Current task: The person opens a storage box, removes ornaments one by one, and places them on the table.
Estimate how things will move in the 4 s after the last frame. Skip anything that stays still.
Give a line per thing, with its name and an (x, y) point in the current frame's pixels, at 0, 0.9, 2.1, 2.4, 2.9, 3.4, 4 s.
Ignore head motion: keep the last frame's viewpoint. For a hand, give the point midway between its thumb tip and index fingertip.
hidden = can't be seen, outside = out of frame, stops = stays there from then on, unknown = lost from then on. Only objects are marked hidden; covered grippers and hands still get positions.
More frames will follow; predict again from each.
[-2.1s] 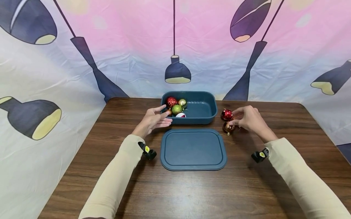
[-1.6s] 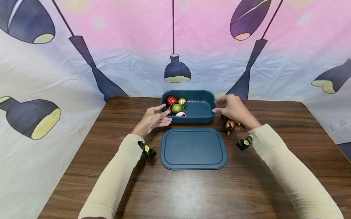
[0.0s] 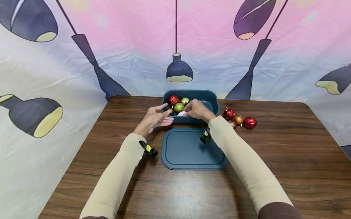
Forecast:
red and white striped ornament: (183, 114) (195, 107) (232, 113) (241, 120) (245, 128) (244, 131) (246, 131)
right hand: (179, 114) (192, 105) (230, 111) (239, 119) (243, 127) (243, 130) (241, 119)

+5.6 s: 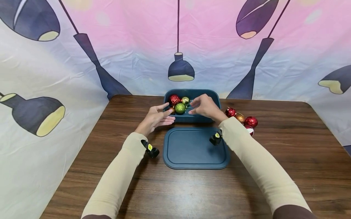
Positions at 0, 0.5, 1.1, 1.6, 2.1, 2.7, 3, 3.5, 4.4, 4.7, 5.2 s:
green glitter ball ornament: (180, 108) (180, 108) (180, 109) (185, 105) (200, 98) (227, 102) (241, 107) (255, 113) (247, 111) (245, 111) (244, 113)
right hand: (185, 109) (178, 107) (176, 107) (182, 103) (197, 98) (225, 100) (239, 106) (253, 112) (245, 110) stops

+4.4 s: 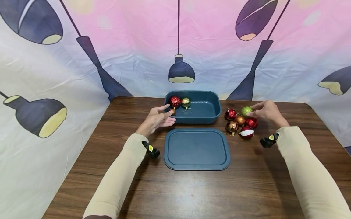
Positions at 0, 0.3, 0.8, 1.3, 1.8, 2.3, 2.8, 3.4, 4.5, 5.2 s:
shiny gold ball ornament: (185, 103) (185, 103) (185, 103) (185, 103) (185, 103) (185, 103) (185, 103) (186, 102) (194, 98) (219, 100)
right hand: (246, 111) (244, 112) (244, 111) (239, 103) (210, 107) (191, 107) (184, 103) (181, 100) (190, 97) (217, 100)

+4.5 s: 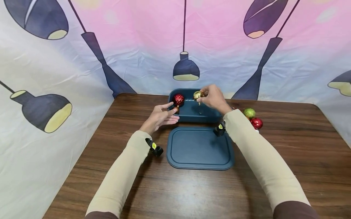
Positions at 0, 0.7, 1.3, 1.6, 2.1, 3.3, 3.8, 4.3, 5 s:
shiny gold ball ornament: (198, 96) (224, 99) (253, 113) (263, 122) (268, 130) (265, 136) stops
right hand: (194, 95) (222, 98) (251, 112) (261, 122) (266, 130) (249, 112) (210, 103) (187, 109) (177, 109)

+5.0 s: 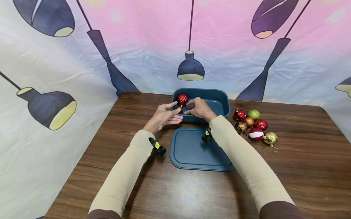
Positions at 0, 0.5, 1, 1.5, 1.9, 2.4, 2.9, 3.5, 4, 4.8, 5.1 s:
small orange ball ornament: (180, 109) (180, 109) (180, 110) (188, 109) (198, 106) (221, 100) (256, 106) (275, 124) (274, 128) stops
right hand: (181, 109) (176, 109) (176, 110) (183, 109) (194, 106) (218, 101) (254, 106) (273, 124) (273, 129) (258, 110) (233, 111)

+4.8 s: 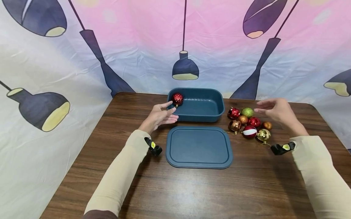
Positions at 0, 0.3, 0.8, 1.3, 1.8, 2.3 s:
right hand: (251, 108) (227, 109) (194, 109) (179, 103) (174, 98) (174, 98)

